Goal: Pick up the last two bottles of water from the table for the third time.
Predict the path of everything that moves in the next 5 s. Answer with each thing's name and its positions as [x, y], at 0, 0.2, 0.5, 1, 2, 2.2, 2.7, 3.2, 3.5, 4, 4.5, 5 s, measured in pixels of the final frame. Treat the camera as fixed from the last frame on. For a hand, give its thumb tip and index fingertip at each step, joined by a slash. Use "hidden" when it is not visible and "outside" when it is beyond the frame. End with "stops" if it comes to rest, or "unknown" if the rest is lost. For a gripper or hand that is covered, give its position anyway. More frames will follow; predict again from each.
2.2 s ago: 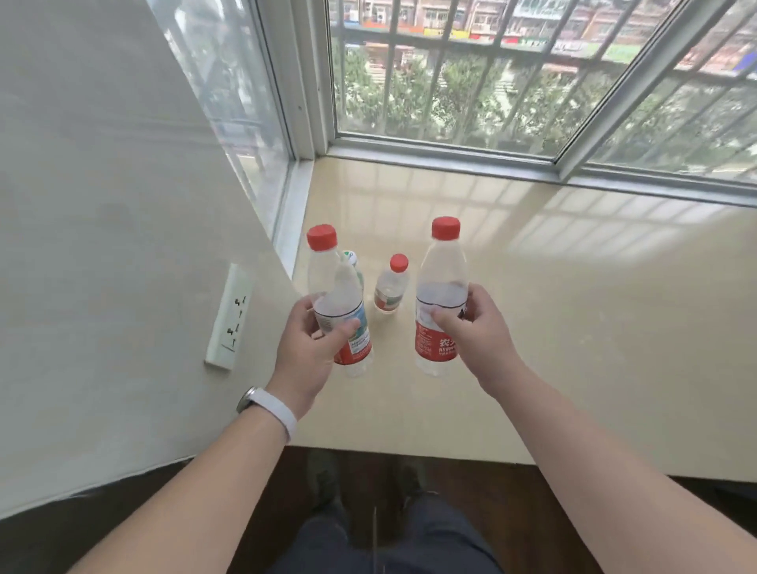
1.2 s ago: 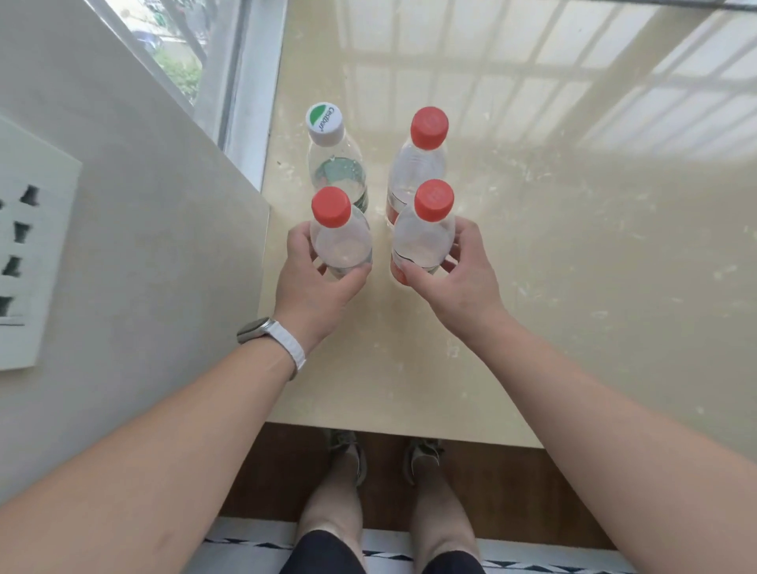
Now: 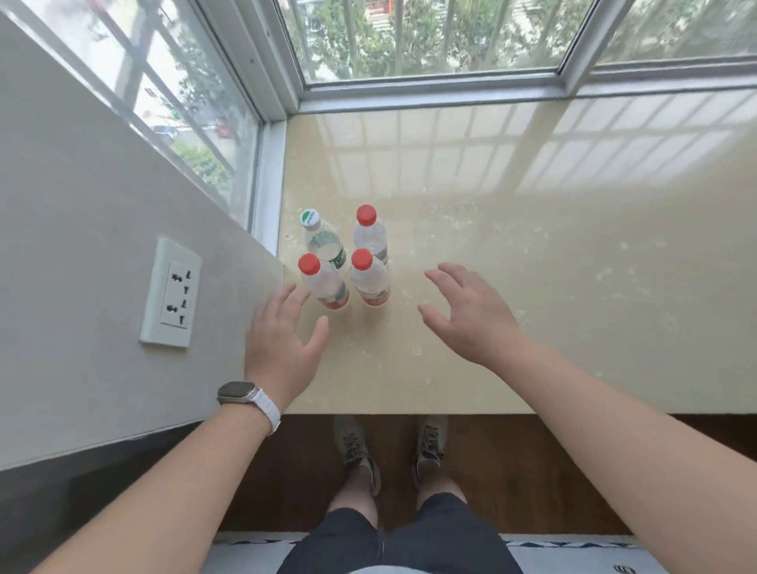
left hand: [322, 318]/[309, 291] [343, 306]/[331, 270] [429, 278]/[408, 232] [640, 226]/[626, 151] outside outside unknown
right hand: [423, 304]/[430, 269] [462, 289]/[466, 250] [567, 271]/[549, 222] outside outside unknown

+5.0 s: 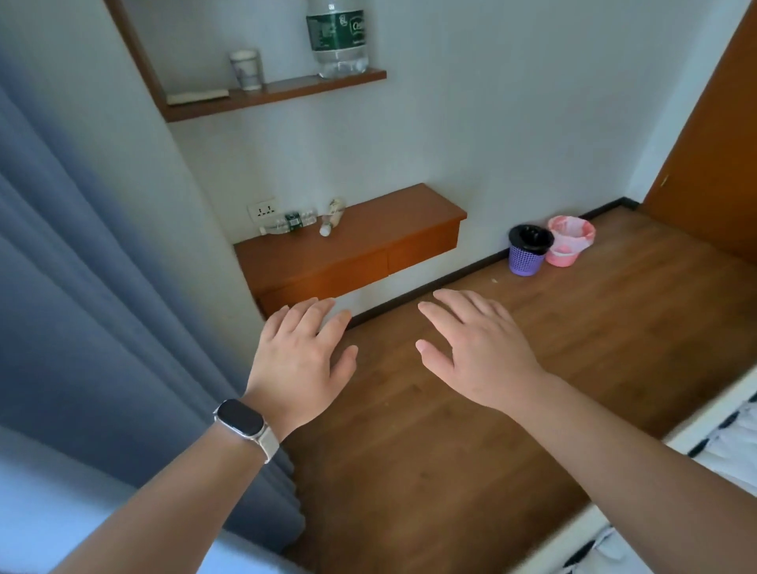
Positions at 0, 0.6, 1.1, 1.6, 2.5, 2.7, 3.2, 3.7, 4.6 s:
left hand: [350, 344]/[339, 320] [322, 262]/[320, 245] [275, 228]/[274, 215] [283, 208]/[278, 198] [322, 176]/[313, 170] [318, 188]/[309, 177] [306, 195]/[299, 190] [298, 208]/[290, 208] [295, 226]/[287, 218]
right hand: [426, 342]/[429, 315] [356, 259]/[365, 241] [308, 224]/[322, 217] [315, 199]/[319, 187] [355, 166]/[353, 159] [351, 169]/[349, 162] [334, 175]/[332, 171] [334, 195]/[328, 192] [341, 217]/[331, 208]

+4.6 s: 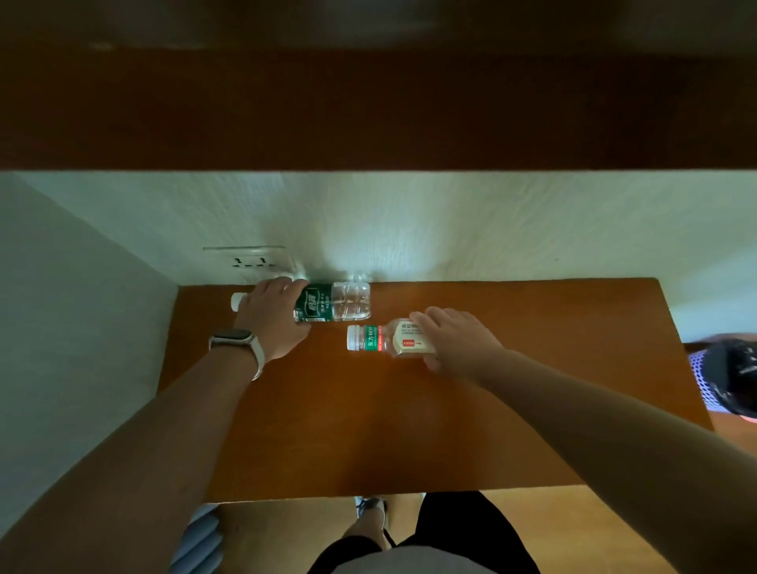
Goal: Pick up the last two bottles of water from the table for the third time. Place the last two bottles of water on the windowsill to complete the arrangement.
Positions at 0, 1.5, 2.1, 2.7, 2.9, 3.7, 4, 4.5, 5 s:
white-capped water bottle with green label: [307, 302] [371, 379] [366, 379] [352, 383] [354, 387] [343, 415] [262, 494] outside outside
clear tea bottle with green neck band: [405, 337] [456, 360] [462, 361] [489, 358] [492, 355] [432, 353] [367, 404] outside outside
left hand: [310, 324]/[302, 284] [358, 380]/[395, 359] [387, 377]/[365, 335] [376, 379]/[325, 353] [379, 385]/[333, 361] [390, 422]/[325, 400] [314, 506]/[230, 492] outside unknown
right hand: [423, 359]/[411, 311] [462, 391]/[477, 332] [474, 395]/[483, 335] [503, 394]/[508, 331] [509, 392]/[513, 329] [451, 401]/[446, 335] [380, 454]/[380, 376] outside outside

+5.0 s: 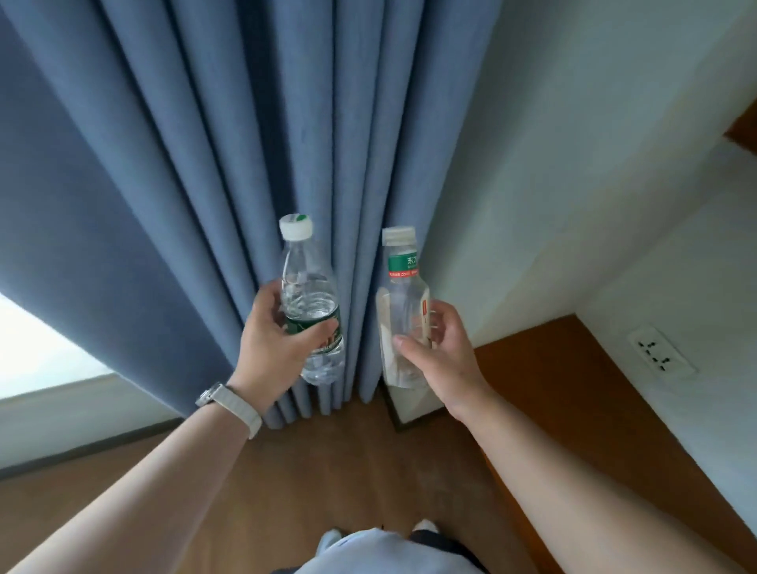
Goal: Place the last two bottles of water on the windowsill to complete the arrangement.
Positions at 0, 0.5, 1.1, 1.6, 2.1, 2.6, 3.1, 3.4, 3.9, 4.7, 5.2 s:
white-capped water bottle with green label: [311, 303] [139, 331] outside outside hidden hidden outside outside hidden hidden hidden
clear tea bottle with green neck band: [403, 311] [225, 302] [31, 327] outside outside outside outside outside outside outside outside
left hand: [335, 325]/[302, 293] [180, 340]/[126, 317] outside outside unknown
right hand: [393, 342]/[414, 311] [235, 335]/[241, 286] [54, 356]/[34, 307] outside outside outside outside outside outside outside outside

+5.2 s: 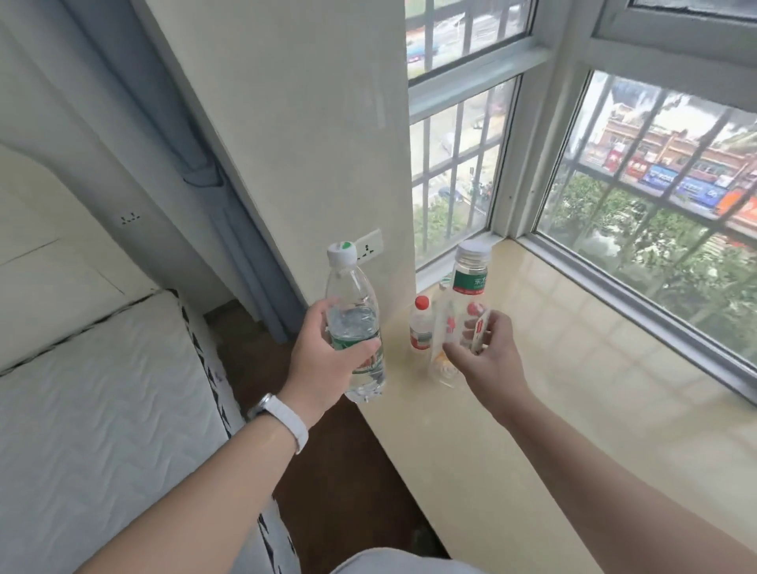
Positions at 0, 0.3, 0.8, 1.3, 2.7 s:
white-capped water bottle with green label: [354, 323] [378, 275] [365, 245] [369, 292] [397, 337]
clear tea bottle with green neck band: [460, 316] [477, 283] [440, 281] [428, 348] [428, 378]
left hand: [379, 345]/[349, 304] [396, 296]/[375, 255] [370, 271]/[366, 232] [369, 314]/[375, 283] [396, 357]/[400, 326]
right hand: [448, 342]/[472, 318] [461, 311]/[488, 291] [415, 296]/[443, 288] [402, 357]/[431, 356] [405, 377]/[431, 385]

